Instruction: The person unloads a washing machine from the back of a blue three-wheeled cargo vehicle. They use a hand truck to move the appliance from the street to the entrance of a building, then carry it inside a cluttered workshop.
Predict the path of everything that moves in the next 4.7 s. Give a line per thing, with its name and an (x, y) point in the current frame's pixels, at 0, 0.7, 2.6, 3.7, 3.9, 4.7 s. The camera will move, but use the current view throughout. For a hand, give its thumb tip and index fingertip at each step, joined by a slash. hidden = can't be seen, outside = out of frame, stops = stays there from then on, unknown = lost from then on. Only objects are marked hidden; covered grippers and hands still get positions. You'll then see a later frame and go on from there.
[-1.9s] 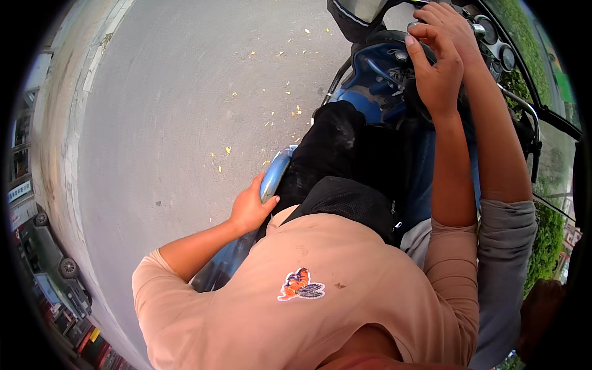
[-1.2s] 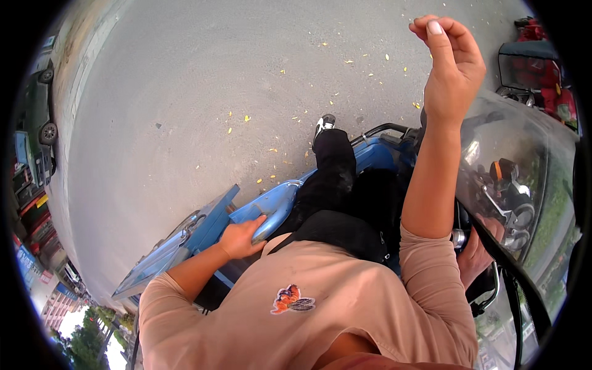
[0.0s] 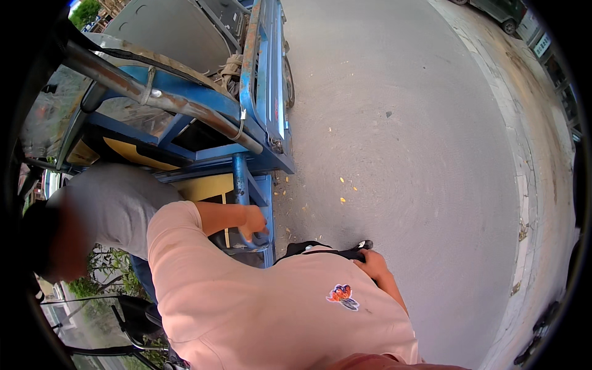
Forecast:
blue metal tailgate: hidden hidden (231, 4) (231, 4) (231, 4) (211, 15)
left hand: (250, 241)/(266, 233) (363, 171)/(363, 169) outside outside outside (210, 3)/(205, 5)
right hand: (354, 262)/(360, 256) (423, 154)/(427, 154) outside outside outside (189, 24)/(187, 27)

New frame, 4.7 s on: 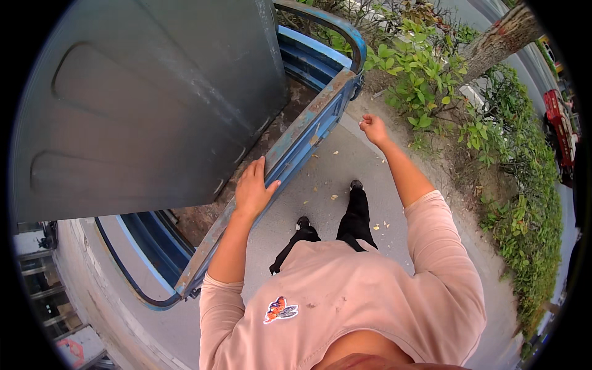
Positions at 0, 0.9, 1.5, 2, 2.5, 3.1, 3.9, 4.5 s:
blue metal tailgate: (276, 168) (272, 177) (297, 214) (303, 217) (282, 214) (262, 225) stops
metal tailgate latch lever: (356, 91) (367, 96) (352, 97) (352, 97) (352, 97) hidden hidden hidden
left hand: (273, 183)/(258, 161) (281, 168)/(263, 161) (332, 217)/(322, 206) (342, 298)/(334, 294) (347, 312)/(342, 312) (283, 347)/(279, 346) (206, 313)/(203, 309) (172, 316)/(172, 314)
right hand: (358, 124)/(362, 117) (373, 109)/(378, 110) (354, 153)/(348, 160) (365, 182)/(362, 187) (314, 192)/(313, 194) (172, 316)/(163, 297) (164, 307)/(162, 291) (146, 297)/(147, 281)

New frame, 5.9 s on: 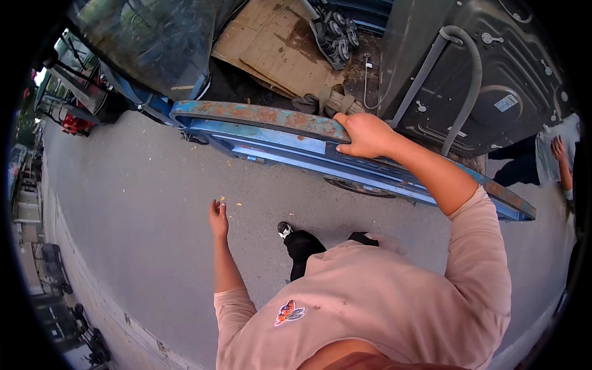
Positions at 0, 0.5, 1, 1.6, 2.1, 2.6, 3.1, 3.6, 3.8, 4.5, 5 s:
long blue side panel with rail: (342, 157) (323, 158) (320, 158) (329, 145) (300, 208) (323, 185) (323, 185) (323, 185) (323, 185) hidden hidden
metal side panel latch lever: (192, 137) (198, 140) (185, 142) (207, 104) (207, 104) (207, 104) (207, 104) (207, 104) (207, 104) hidden hidden
left hand: (224, 204)/(216, 200) (207, 138)/(203, 137) (182, 142)/(188, 150) (177, 166)/(183, 174) (229, 244)/(233, 247) (179, 211)/(185, 214) (155, 204)/(159, 207) (115, 115)/(117, 112) (120, 73)/(122, 70) (135, 41)/(136, 39) (139, 43)/(140, 41)
right hand: (344, 150)/(342, 123) (351, 158)/(350, 135) (350, 157)/(349, 132) (318, 246)/(317, 228) (302, 308)/(308, 301) (285, 262)/(290, 253) (285, 206)/(289, 194) (158, 76)/(160, 64) (148, 60)/(150, 50) (182, 74)/(184, 79) (179, 82)/(179, 84)

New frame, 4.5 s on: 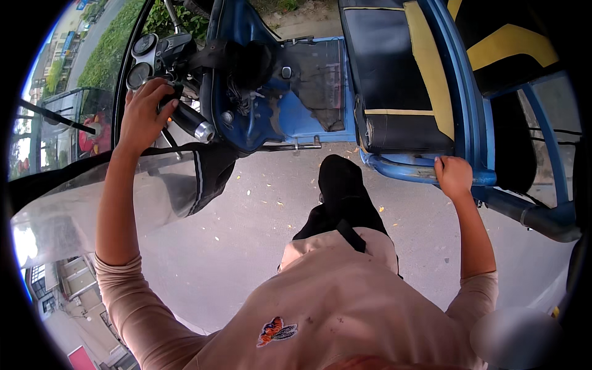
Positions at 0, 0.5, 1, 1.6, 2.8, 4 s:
left hand: (171, 99)/(168, 89) (186, 94)/(186, 86) (186, 97)/(187, 91) outside outside outside
right hand: (438, 158)/(444, 167) (437, 175)/(440, 178) unknown

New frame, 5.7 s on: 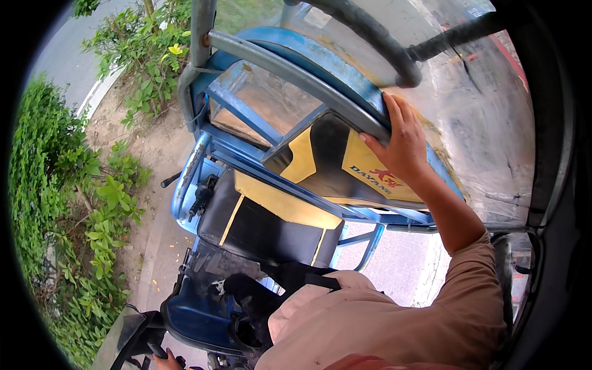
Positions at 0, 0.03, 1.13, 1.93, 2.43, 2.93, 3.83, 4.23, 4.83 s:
left hand: (172, 351)/(151, 346) (172, 351)/(151, 347) (170, 350)/(167, 357) (171, 351)/(167, 358) (169, 352)/(168, 358) (171, 353)/(157, 352) (171, 351)/(160, 355) (171, 352)/(165, 359) (168, 353)/(154, 354)

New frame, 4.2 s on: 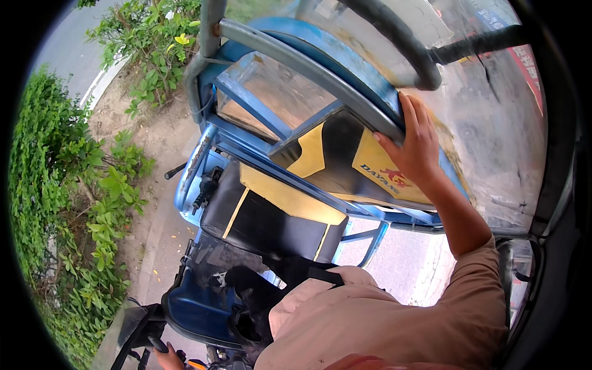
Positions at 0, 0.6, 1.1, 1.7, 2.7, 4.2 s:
left hand: (171, 344)/(165, 350) (169, 344)/(155, 345) (170, 344)/(157, 345) (172, 344)/(152, 339) (173, 346)/(164, 350) (170, 345)/(157, 348)

